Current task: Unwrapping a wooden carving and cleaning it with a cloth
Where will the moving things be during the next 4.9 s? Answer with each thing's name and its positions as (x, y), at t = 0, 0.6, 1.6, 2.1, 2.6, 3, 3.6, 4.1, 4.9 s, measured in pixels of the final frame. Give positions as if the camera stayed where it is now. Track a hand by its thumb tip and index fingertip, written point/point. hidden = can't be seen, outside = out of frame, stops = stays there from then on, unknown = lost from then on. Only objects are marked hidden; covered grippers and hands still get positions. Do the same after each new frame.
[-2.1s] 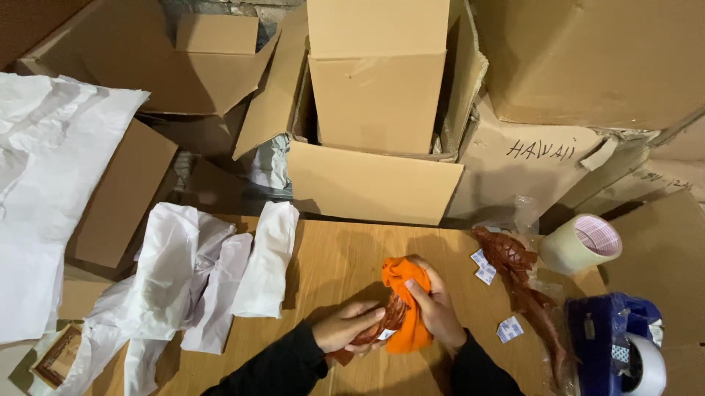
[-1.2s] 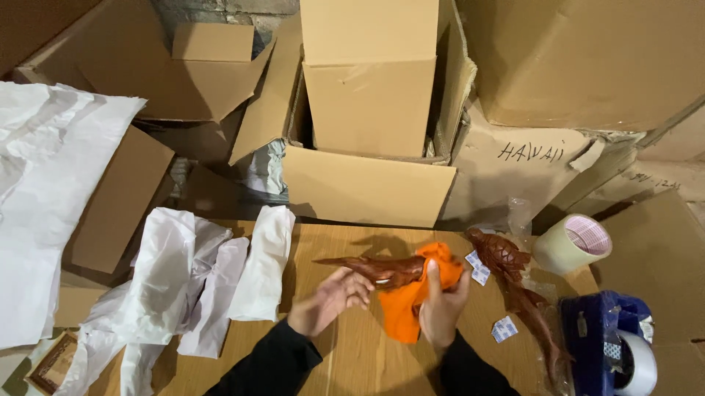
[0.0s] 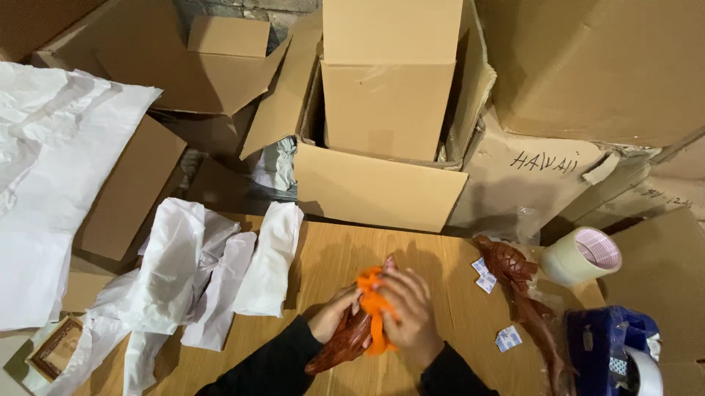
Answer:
wooden fish carving: (354, 328) (359, 327) (357, 321) (352, 316) (356, 317) (356, 309) (350, 302) (349, 303) (354, 298)
orange cloth: (376, 308) (396, 300) (399, 303) (384, 290) (398, 296) (390, 294) (367, 334) (364, 329) (360, 335)
left hand: (360, 289)/(367, 303) (352, 285)/(397, 299) (344, 275)/(391, 288) (333, 269)/(381, 274) (340, 276)/(383, 276) (334, 273)/(373, 267) (318, 266)/(360, 262) (326, 274)/(367, 273) (347, 280)/(372, 284)
right hand: (383, 301)/(378, 285) (406, 287)/(407, 272) (409, 275)/(409, 269) (393, 301)/(387, 287) (403, 279)/(405, 273) (395, 294)/(394, 283) (340, 369)/(327, 344) (347, 334)/(341, 316) (356, 333)/(346, 317)

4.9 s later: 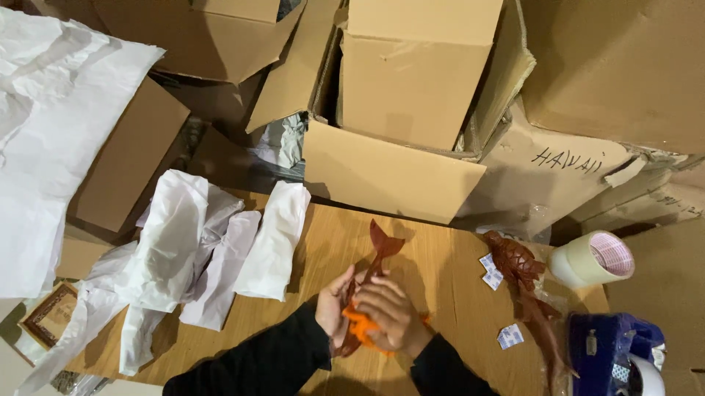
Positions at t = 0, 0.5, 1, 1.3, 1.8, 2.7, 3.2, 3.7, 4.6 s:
wooden fish carving: (361, 288) (368, 287) (369, 278) (377, 284) (371, 279) (368, 282) (373, 292) (377, 290) (360, 285)
orange cloth: (367, 327) (370, 340) (371, 324) (359, 327) (366, 326) (380, 293) (373, 297) (373, 297) (361, 289)
left hand: (355, 268)/(381, 275) (382, 292)/(421, 300) (359, 271)/(387, 275) (361, 273)/(376, 282) (358, 274)/(376, 279) (356, 262)/(386, 255) (358, 267)/(387, 268) (364, 272)/(387, 276) (342, 258)/(372, 255)
right hand: (363, 325)/(353, 308) (347, 313)/(342, 297) (356, 316)/(347, 293) (348, 318)/(346, 298) (349, 328)/(335, 309) (359, 307)/(350, 285) (366, 297)/(359, 280) (371, 302)/(369, 281) (370, 308)/(354, 292)

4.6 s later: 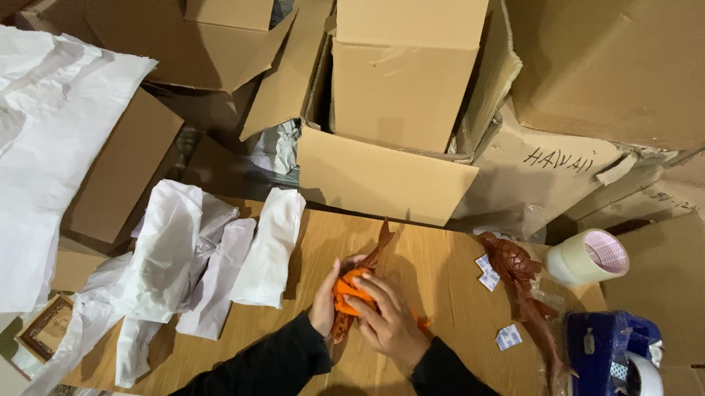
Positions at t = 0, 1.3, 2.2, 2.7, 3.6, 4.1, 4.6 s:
wooden fish carving: (356, 288) (361, 293) (359, 285) (365, 294) (373, 294) stops
orange cloth: (357, 293) (374, 292) (363, 306) (395, 290) (415, 286) (411, 288) (421, 291)
left hand: (337, 262)/(368, 258) (352, 288)/(378, 267) (337, 278)/(372, 267) (352, 283)/(383, 274) (387, 308)/(391, 286) stops
right hand: (367, 311)/(350, 296) (375, 297)/(372, 284) (356, 330)/(348, 322) (404, 283)/(390, 271) (435, 265)/(424, 253) (429, 271)/(421, 259) (443, 266)/(432, 254)

